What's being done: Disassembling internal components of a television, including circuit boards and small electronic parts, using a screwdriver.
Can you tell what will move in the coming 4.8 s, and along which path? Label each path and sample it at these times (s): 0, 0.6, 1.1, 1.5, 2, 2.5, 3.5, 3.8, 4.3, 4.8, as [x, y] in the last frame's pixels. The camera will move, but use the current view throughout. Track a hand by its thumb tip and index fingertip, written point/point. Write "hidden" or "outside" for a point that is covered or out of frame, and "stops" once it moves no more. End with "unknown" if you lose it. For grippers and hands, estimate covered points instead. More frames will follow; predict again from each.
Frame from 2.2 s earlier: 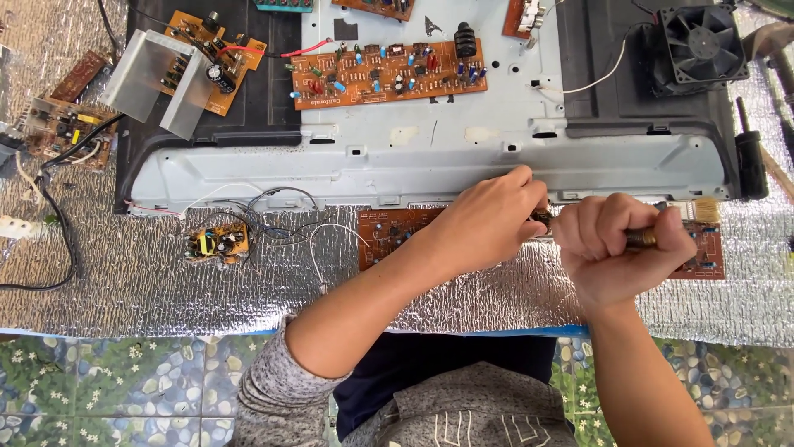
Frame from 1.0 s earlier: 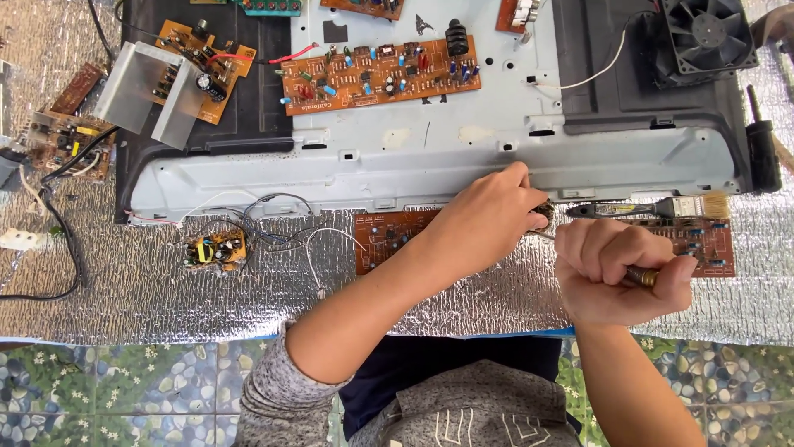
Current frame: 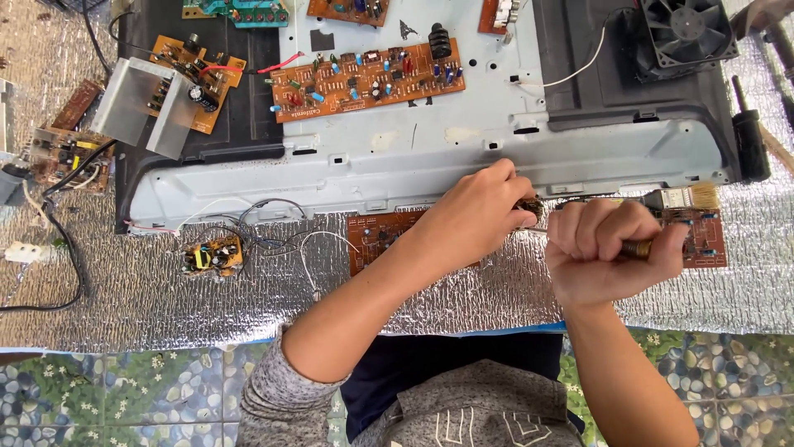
small round circuit board: [528, 207] [531, 207] [532, 207] [530, 208] [529, 209] [528, 208] [530, 204] [530, 205] [528, 203] [552, 150]
screwdriver with brass-capped handle: [609, 245] [607, 233] [612, 213] [609, 210] [607, 199] [606, 188] [607, 228] [602, 198] [638, 189] [608, 230]
left hand: [526, 218]/[525, 199] [526, 219]/[524, 200] [528, 222]/[523, 204] [528, 223]/[520, 204] [527, 223]/[520, 202] [526, 223]/[518, 202] [526, 216]/[520, 203] [524, 217]/[513, 204] [530, 219]/[524, 199] [547, 167]/[549, 138]
right hand: [681, 220]/[613, 262] [676, 211]/[609, 249] [683, 181]/[616, 226] [685, 176]/[611, 221] [681, 158]/[612, 211] [678, 147]/[613, 203] [687, 208]/[611, 243] [684, 169]/[610, 214] [717, 150]/[647, 197] [562, 223]/[552, 195]

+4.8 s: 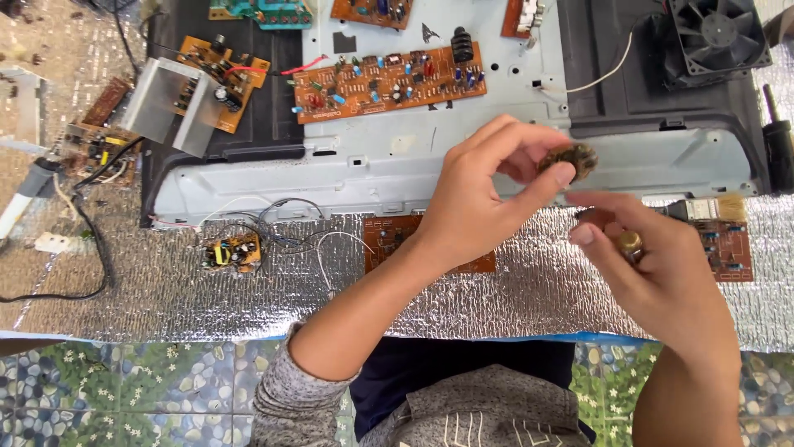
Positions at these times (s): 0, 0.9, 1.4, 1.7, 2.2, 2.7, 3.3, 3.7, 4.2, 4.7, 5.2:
small round circuit board: [569, 161] [548, 147] [562, 154] [563, 155] [563, 159] [558, 158] [549, 152] [548, 149] [551, 161] [552, 154] [554, 154]
screwdriver with brass-capped handle: [627, 245] [611, 168] [617, 169] [620, 171] [634, 171] [629, 169] [630, 165] [626, 153] [610, 160] [613, 163] [624, 164]
left hand: [564, 179]/[566, 150] [552, 168]/[540, 134] [553, 182]/[554, 155] [551, 180]/[557, 158] [550, 175]/[563, 173] [546, 173]/[560, 164] [546, 165]/[533, 146] [544, 159]/[533, 137] [561, 166]/[545, 144] [548, 163]/[542, 140] [551, 166]/[549, 141]
right hand: [578, 235]/[570, 207] [563, 157]/[558, 131] [570, 173]/[559, 135] [574, 169]/[558, 132] [578, 141]/[558, 133] [570, 147]/[555, 134] [570, 141]/[554, 133] [571, 139]/[557, 137] [559, 160]/[554, 150] [565, 147]/[553, 144] [566, 147]/[560, 148]

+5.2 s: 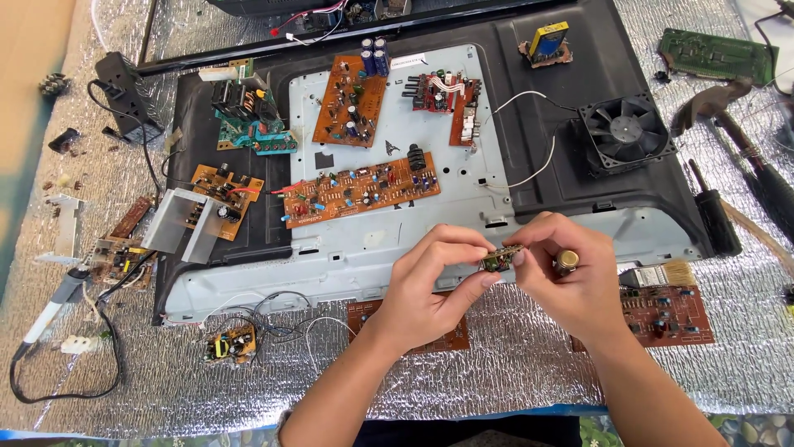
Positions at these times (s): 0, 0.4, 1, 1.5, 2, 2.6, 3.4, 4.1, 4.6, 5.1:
small round circuit board: [500, 258] [500, 253] [495, 250] [489, 248] [484, 242] [489, 250] stops
left hand: [495, 271]/[487, 253] [493, 265]/[489, 249] [487, 260]/[480, 247] [483, 259]/[472, 241] [473, 253]/[467, 236] [478, 263]/[471, 244] stops
right hand: [515, 249]/[510, 250] [515, 249]/[507, 246] [513, 247]/[505, 240] [510, 244]/[503, 249] [515, 246]/[499, 258] [511, 259]/[512, 265] [511, 263]/[513, 267] stops

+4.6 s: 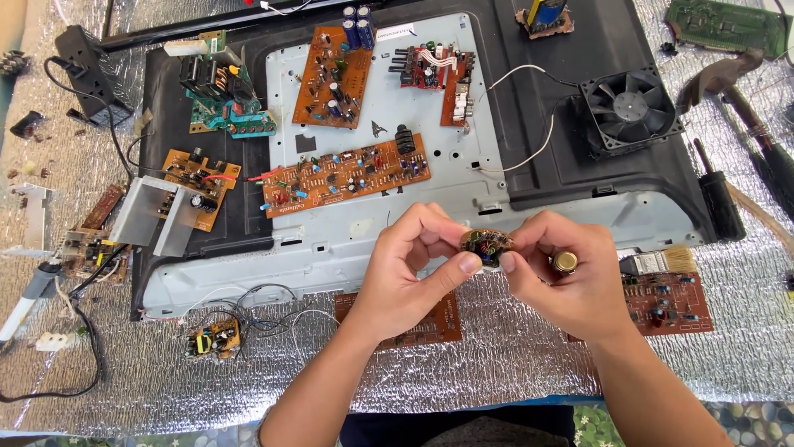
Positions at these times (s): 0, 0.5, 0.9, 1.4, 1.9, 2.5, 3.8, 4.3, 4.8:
screwdriver with brass-capped handle: [562, 262] [566, 262] [554, 263] [543, 262] [554, 264] [537, 254] [525, 259] [528, 259] [535, 259]
right hand: [507, 254]/[510, 259] [505, 257]/[513, 263] [506, 249]/[511, 258] [511, 245]/[501, 248] [505, 250]/[503, 258] [513, 247]/[497, 236] [507, 254]/[491, 239] [507, 254]/[493, 240] [495, 243]/[488, 246]

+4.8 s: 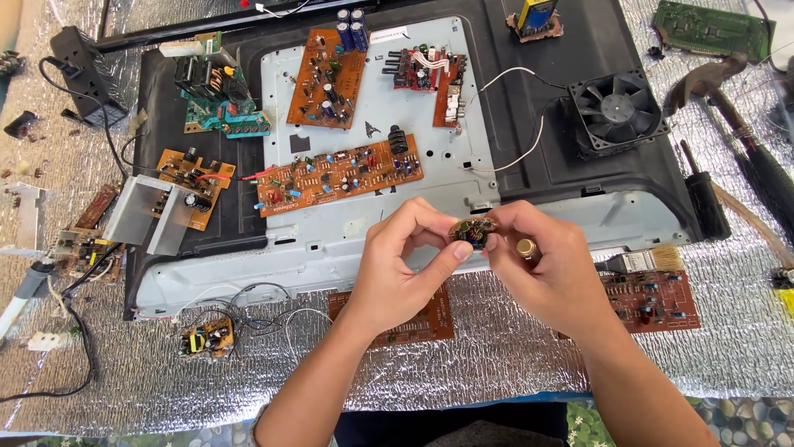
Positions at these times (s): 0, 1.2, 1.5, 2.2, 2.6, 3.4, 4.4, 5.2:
small round circuit board: [473, 232] [489, 246] [496, 254] [504, 261] [490, 247] [496, 246] [500, 249] [485, 264]
screwdriver with brass-capped handle: [528, 250] [537, 257] [548, 252] [565, 260] [560, 260] [559, 250] [554, 265] [540, 280]
left hand: [468, 244]/[461, 226] [482, 260]/[480, 239] [485, 271]/[484, 253] [495, 284]/[478, 263] [482, 265]/[466, 240] [460, 233]/[450, 223] [466, 263]/[462, 251] [455, 271]/[450, 256]
right hand: [490, 234]/[483, 237] [509, 243]/[474, 237] [510, 245]/[488, 240] [518, 264]/[498, 246] [506, 248]/[488, 233] [520, 241]/[485, 207] [514, 289]/[515, 216] [481, 300]/[507, 231]

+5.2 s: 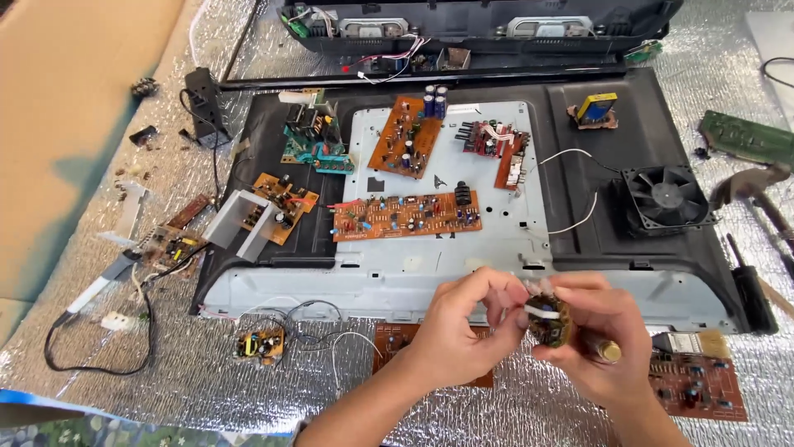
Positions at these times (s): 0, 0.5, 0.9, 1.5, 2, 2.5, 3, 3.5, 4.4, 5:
small round circuit board: [547, 320] [538, 325] [541, 324] [567, 321] [533, 308] [583, 310] [567, 320] [554, 323] [551, 310] [545, 314]
screwdriver with brass-capped handle: [598, 345] [594, 352] [596, 349] [612, 341] [580, 328] [633, 330] [617, 338] [604, 339] [607, 338] [600, 339]
left hand: [521, 321]/[520, 306] [517, 326]/[516, 307] [517, 327]/[510, 313] [497, 325]/[491, 327] [221, 263]/[244, 271] [506, 322]/[506, 317] [538, 332]/[542, 326] [530, 323]/[537, 331] [530, 325]/[518, 310] [521, 323]/[518, 299]
right hand: [536, 355]/[569, 294] [531, 358]/[561, 299] [538, 356]/[555, 298] [591, 354]/[570, 287] [550, 337]/[533, 279] [622, 330]/[580, 280] [594, 345]/[564, 296] [574, 345]/[546, 301] [560, 343]/[565, 288] [547, 353]/[578, 300]

